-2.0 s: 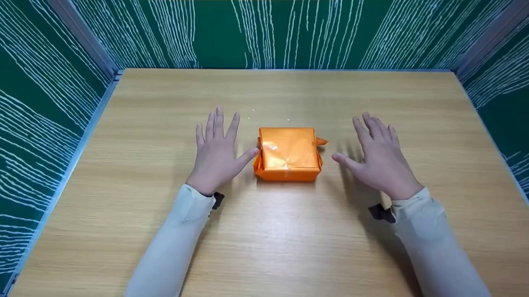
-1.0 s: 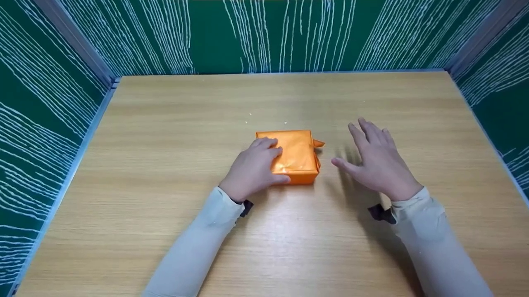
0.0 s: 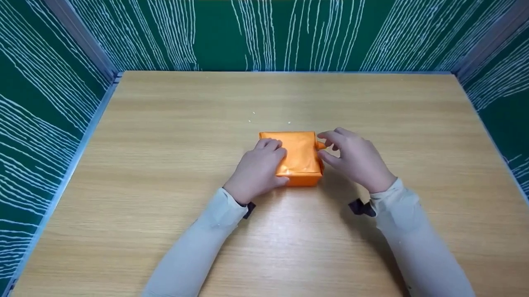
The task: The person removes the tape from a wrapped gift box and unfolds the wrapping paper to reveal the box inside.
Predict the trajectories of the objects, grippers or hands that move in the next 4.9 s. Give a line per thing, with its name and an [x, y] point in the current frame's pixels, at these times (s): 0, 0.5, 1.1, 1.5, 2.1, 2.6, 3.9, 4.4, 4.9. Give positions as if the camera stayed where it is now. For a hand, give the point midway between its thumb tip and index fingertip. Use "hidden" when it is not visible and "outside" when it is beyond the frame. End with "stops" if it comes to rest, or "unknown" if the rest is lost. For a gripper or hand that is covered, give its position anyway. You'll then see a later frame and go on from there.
left hand: [297, 166] [296, 167] [297, 167] [296, 167] [302, 157] [298, 168] stops

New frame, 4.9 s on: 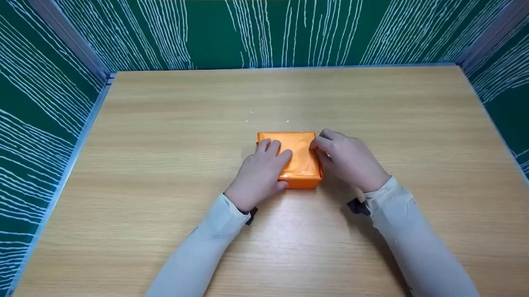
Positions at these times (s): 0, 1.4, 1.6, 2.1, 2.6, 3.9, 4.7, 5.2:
right hand: [323, 152] [326, 150] [328, 150] [329, 149] [327, 150] [333, 149] [346, 140] [310, 174]

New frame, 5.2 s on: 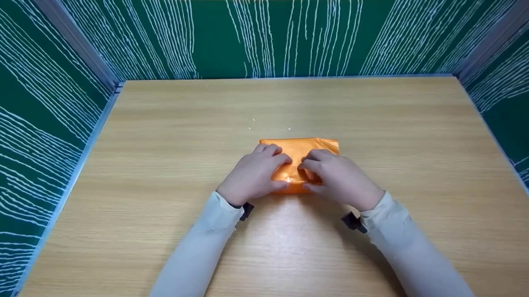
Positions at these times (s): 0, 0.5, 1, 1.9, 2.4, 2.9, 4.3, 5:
left hand: [299, 171] [293, 163] [290, 160] [287, 166] stops

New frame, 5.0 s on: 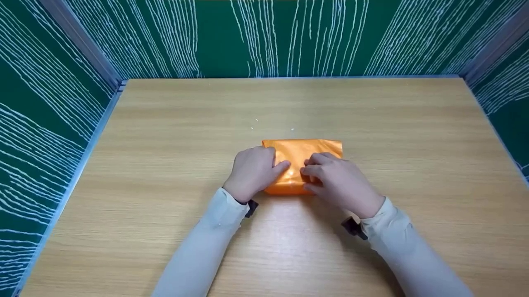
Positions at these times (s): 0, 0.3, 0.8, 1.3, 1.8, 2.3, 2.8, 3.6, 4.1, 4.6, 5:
left hand: [289, 165] [291, 167] [289, 163] [286, 159] [282, 158] [283, 154] [285, 150] [285, 160] [284, 157] [280, 155] [277, 151]

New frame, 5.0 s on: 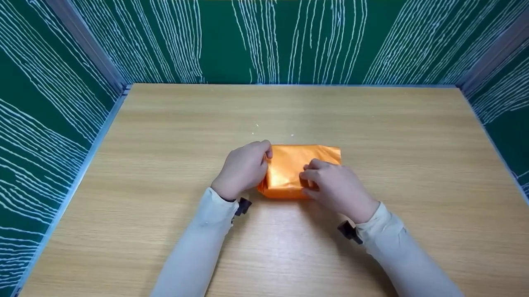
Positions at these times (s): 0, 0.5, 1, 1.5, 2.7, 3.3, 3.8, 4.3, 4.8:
left hand: [277, 156] [272, 157] [267, 163] [263, 162] [293, 167] [288, 167] [296, 176] [289, 182] [292, 183]

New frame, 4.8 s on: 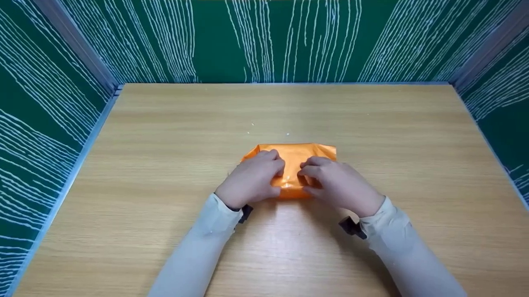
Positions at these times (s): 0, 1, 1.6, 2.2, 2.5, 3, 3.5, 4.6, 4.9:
left hand: [290, 182] [289, 180] [292, 170] stops
right hand: [312, 183] [312, 182] [313, 183] [299, 186] [293, 191] [295, 188] [298, 187] [297, 193] [297, 194]

